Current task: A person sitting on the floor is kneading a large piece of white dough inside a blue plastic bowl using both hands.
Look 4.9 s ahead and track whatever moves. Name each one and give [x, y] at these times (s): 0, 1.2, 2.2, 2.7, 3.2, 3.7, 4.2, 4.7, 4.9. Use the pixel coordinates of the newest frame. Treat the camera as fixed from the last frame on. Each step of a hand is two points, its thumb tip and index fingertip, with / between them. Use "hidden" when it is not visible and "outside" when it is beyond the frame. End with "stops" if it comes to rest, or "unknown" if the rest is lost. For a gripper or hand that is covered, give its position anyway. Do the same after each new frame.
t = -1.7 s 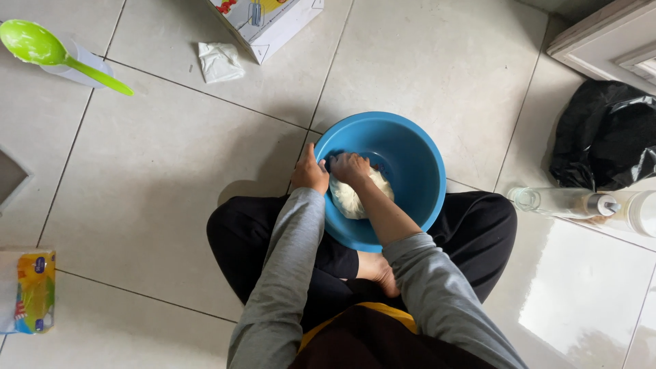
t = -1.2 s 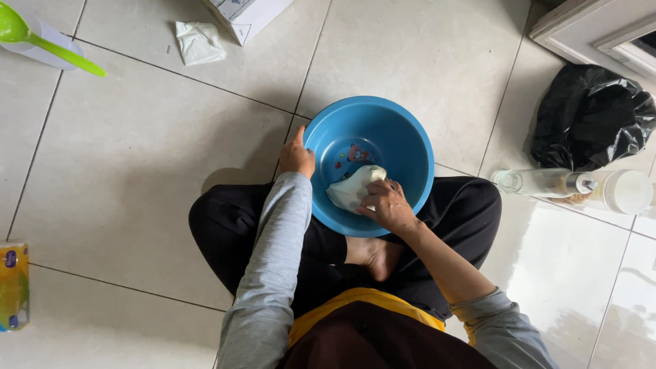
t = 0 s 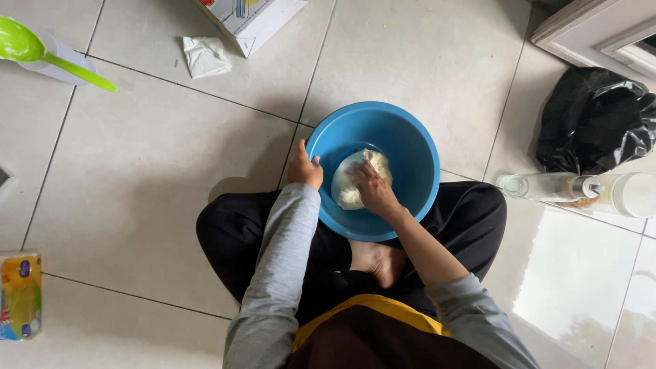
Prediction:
white dough ball: [360, 179] [352, 196] [352, 190] [372, 199] [389, 163] [355, 173] [350, 168] [355, 171] [350, 172]
right hand: [359, 182]/[350, 172] [323, 200]/[343, 190] [340, 174]/[348, 174] [394, 176]/[395, 182] [438, 145]/[420, 152] [329, 173]/[337, 166] [356, 141]/[346, 145] [388, 133]/[384, 136] [342, 137]/[350, 144]

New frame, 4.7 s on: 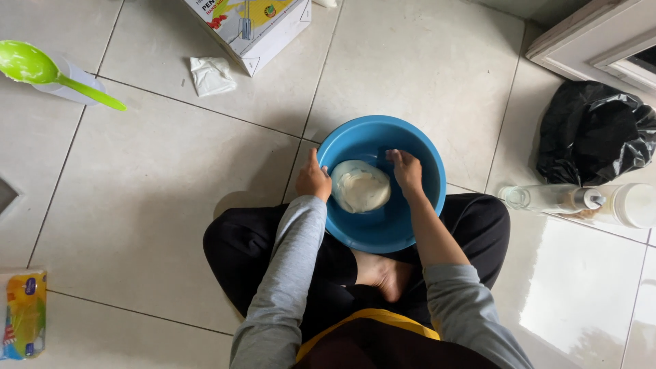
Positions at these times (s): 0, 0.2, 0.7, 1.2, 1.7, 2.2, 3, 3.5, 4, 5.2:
white dough ball: [361, 188] [355, 189] [370, 206] [374, 202] [363, 187] [361, 197] [350, 206] [356, 212] [354, 199] [358, 208]
right hand: [394, 151]/[389, 154] [347, 154]/[355, 161] [352, 226]/[367, 224] [378, 206]/[384, 199] [342, 173]/[342, 173] [393, 195]/[388, 190] [333, 174]/[334, 185] [353, 236]/[354, 222] [331, 206]/[333, 185] [358, 214]/[356, 214]

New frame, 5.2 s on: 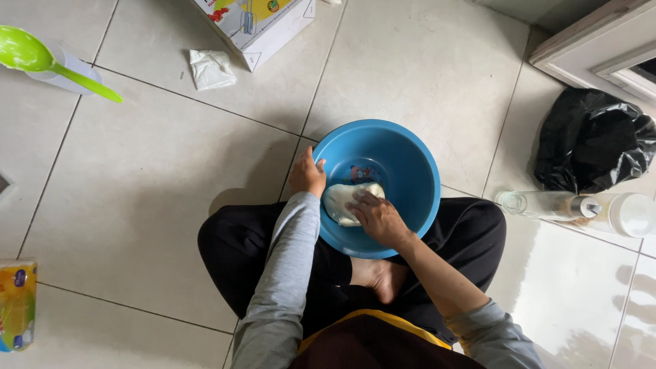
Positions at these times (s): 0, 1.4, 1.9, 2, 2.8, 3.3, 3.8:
white dough ball: [352, 203] [351, 185] [349, 185] [347, 189] [373, 213] [358, 206] [358, 193]
right hand: [352, 209]/[350, 208] [367, 197]/[368, 186] [346, 150]/[352, 153] [332, 158]/[343, 161] [372, 223]/[382, 217] [332, 211]/[338, 199] [325, 174]/[338, 177]

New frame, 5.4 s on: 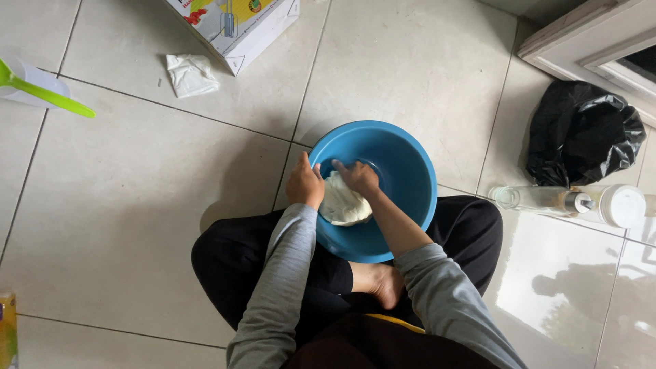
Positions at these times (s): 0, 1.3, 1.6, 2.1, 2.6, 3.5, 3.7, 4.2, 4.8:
white dough ball: [345, 198] [350, 198] [349, 199] [357, 205] [372, 212] [353, 192] [352, 194] [357, 223] [356, 215]
left hand: [316, 166]/[304, 157] [317, 163]/[301, 158] [316, 164]/[300, 161] [306, 166]/[288, 158] [306, 172]/[291, 157] [313, 167]/[296, 159] [313, 166]/[301, 152] stops
right hand: [340, 170]/[345, 163] [340, 171]/[350, 169] [340, 156]/[349, 160] [316, 219]/[326, 214] [366, 217]/[374, 189] [332, 163]/[342, 173] [330, 168]/[348, 168] [345, 236]/[356, 239] [347, 221]/[358, 180]

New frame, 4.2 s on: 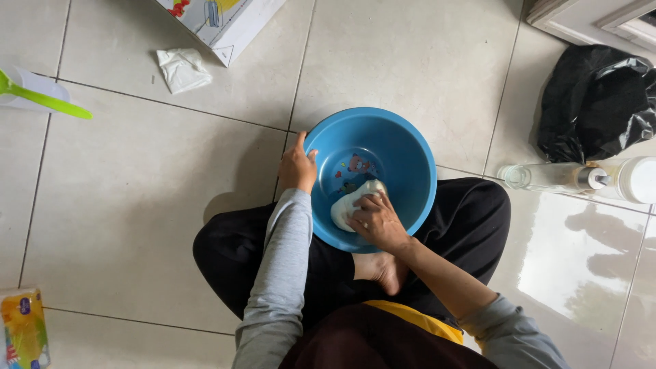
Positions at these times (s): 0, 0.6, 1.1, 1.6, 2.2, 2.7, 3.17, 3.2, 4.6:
white dough ball: [358, 205] [358, 197] [352, 182] [355, 178] [352, 202] [349, 191] [349, 178] [351, 177] [355, 206]
left hand: [314, 150]/[303, 134] [313, 148]/[300, 133] [313, 150]/[300, 135] [311, 152]/[299, 138] [303, 153]/[288, 138] [305, 157]/[293, 144] [306, 158]/[293, 146] [306, 158]/[293, 146] [309, 156]/[298, 141]
right hand: [345, 219]/[357, 221] [350, 203]/[360, 160] [342, 168]/[357, 151] [347, 147]/[358, 145] [355, 218]/[354, 214] [320, 189]/[325, 189] [329, 137]/[333, 139] [333, 136]/[336, 137] [330, 221]/[344, 216]

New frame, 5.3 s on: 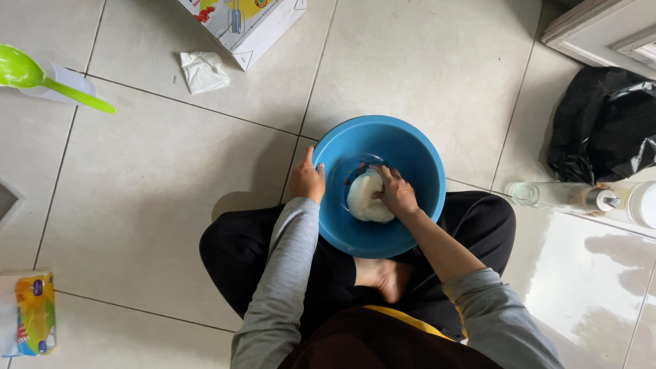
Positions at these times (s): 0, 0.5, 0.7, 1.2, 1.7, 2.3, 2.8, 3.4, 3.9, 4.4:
white dough ball: [371, 196] [358, 180] [361, 180] [369, 216] [365, 214] [368, 209] [361, 178] [355, 176] [356, 189] [356, 175]
right hand: [371, 197]/[373, 166] [356, 152]/[364, 152] [338, 164]/[343, 163] [367, 212]/[372, 200] [357, 229]/[354, 190] [365, 202]/[364, 189] [369, 175]/[369, 165] [355, 200]/[350, 173] [382, 191]/[366, 176] [396, 151]/[389, 158]

